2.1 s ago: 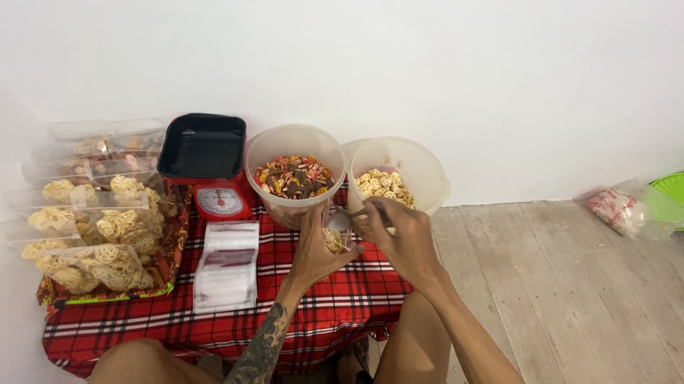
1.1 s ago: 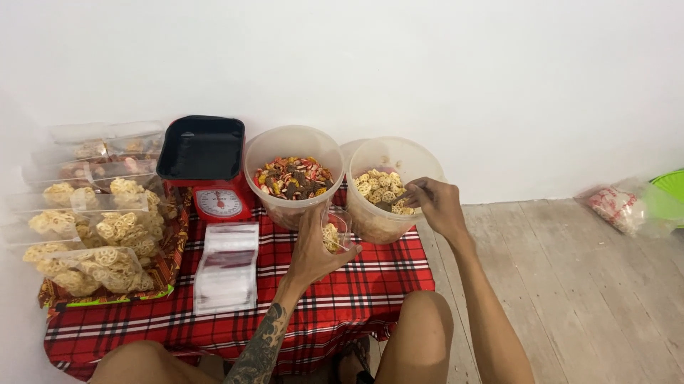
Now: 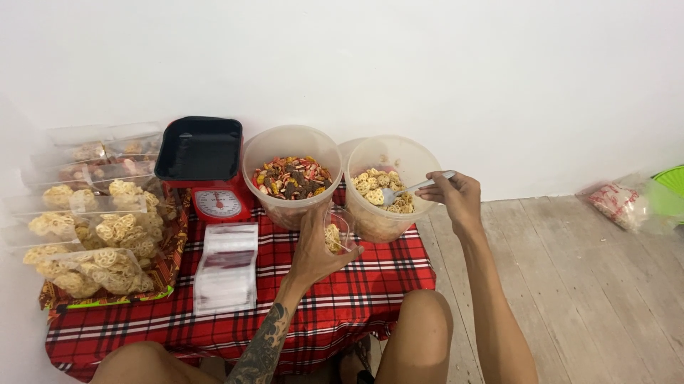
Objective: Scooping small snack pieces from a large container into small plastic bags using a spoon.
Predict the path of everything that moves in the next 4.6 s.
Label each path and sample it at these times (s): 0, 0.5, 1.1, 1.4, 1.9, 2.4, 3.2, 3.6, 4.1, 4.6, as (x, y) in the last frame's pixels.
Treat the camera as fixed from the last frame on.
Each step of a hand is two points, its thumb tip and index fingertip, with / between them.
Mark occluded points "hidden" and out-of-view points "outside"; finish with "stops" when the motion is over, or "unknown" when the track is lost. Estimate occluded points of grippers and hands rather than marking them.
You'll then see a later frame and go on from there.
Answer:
metal spoon: (411, 189) (382, 201) (354, 222) (350, 221) (347, 218) (334, 224) (326, 223) stops
small clear zip bag of wheel snacks: (337, 235) (339, 236) (340, 237) (337, 235) (334, 236) (332, 240) (323, 240) stops
left hand: (364, 252)/(333, 202) (364, 254)/(337, 203) (362, 253)/(334, 204) (360, 252)/(332, 201) (361, 251)/(330, 202) (354, 249)/(329, 209) (344, 256)/(322, 209) stops
right hand: (437, 176)/(430, 177) (402, 182)/(395, 184) (361, 216)/(356, 210) (361, 215)/(356, 209) (356, 222)/(350, 210) (340, 230)/(335, 221) (336, 233)/(325, 233) (339, 229)/(328, 226) (340, 236)/(327, 230) (349, 229)/(338, 227)

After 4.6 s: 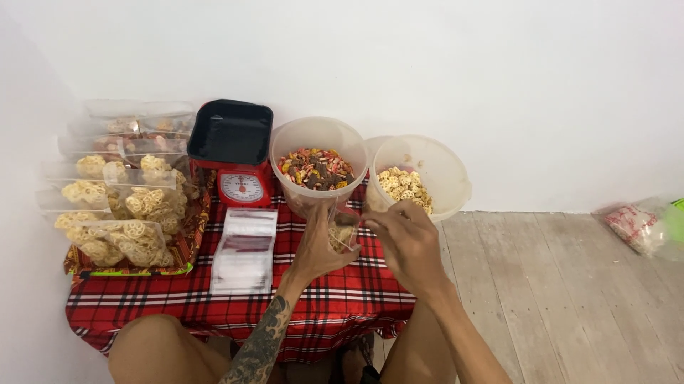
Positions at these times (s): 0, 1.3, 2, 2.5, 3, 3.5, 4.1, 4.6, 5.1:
metal spoon: (351, 219) (340, 217) (331, 225) (329, 223) (369, 196) (401, 203) hidden hidden hidden
small clear zip bag of wheel snacks: (342, 234) (326, 241) (324, 244) (325, 240) (326, 238) (326, 237) (321, 233) (323, 235) (319, 240)
left hand: (361, 249)/(340, 199) (341, 256)/(326, 210) (340, 254)/(325, 212) (336, 258)/(324, 216) (335, 255)/(323, 212) (335, 248)/(322, 214) (327, 246)/(315, 210) (320, 251)/(310, 210) (330, 236)/(325, 216)
right hand: (372, 224)/(362, 221) (356, 225)/(345, 222) (345, 232)/(334, 229) (349, 226)/(337, 226) (403, 203)/(396, 206) (401, 200)/(400, 205) (340, 235)/(345, 232) (345, 228)/(343, 231) (336, 233)/(333, 217)

